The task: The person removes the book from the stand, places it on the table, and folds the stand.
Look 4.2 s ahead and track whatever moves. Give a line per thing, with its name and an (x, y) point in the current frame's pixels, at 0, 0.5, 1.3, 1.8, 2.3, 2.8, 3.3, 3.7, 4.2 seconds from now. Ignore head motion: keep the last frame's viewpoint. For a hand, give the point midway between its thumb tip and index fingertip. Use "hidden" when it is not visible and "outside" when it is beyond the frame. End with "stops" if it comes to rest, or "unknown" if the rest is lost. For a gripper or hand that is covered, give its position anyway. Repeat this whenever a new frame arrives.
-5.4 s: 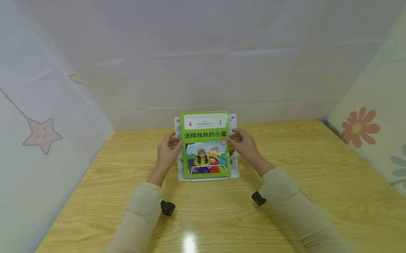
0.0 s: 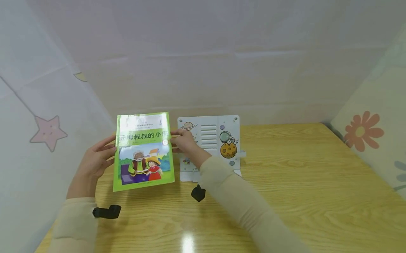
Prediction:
green picture book: hidden (136, 156) (134, 166) (140, 167) stops

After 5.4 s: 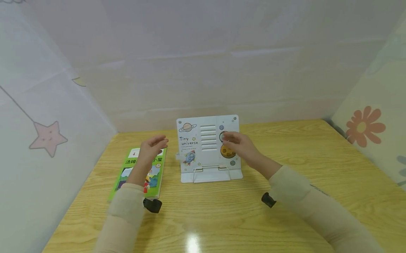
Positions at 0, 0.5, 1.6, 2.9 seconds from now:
left hand: (169, 139) (174, 142) (185, 147) (184, 157)
right hand: (228, 139) (242, 140) (243, 144) (240, 139)

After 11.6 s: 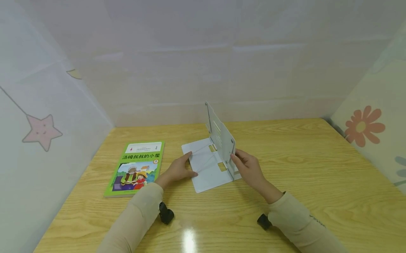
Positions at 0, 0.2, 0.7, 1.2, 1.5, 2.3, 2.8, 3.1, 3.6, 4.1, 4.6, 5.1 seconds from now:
white space-themed folding book stand: (216, 153) (216, 152) (216, 152) (215, 152) (215, 153) (211, 155) (207, 155) (205, 155) (204, 156) (202, 159) (201, 161) (201, 163)
right hand: (235, 154) (236, 154) (236, 154) (235, 154) (233, 155) (224, 158) (216, 164) (213, 167) (207, 172) (203, 180) (200, 183) (200, 186)

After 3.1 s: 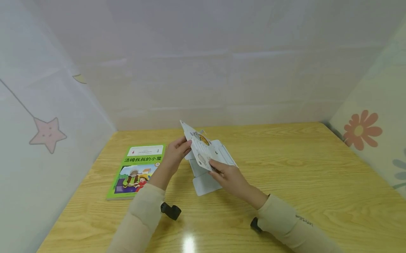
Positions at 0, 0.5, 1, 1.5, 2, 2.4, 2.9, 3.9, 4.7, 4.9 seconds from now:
white space-themed folding book stand: (206, 157) (205, 157) (203, 161) (202, 164) (202, 165) stops
left hand: (195, 139) (188, 146) (183, 154) (180, 161) (179, 165) (179, 168) (179, 171) stops
right hand: (213, 169) (208, 173) (204, 181) (201, 185) (201, 188) (200, 190) (202, 192) (204, 187) (234, 173) (234, 173)

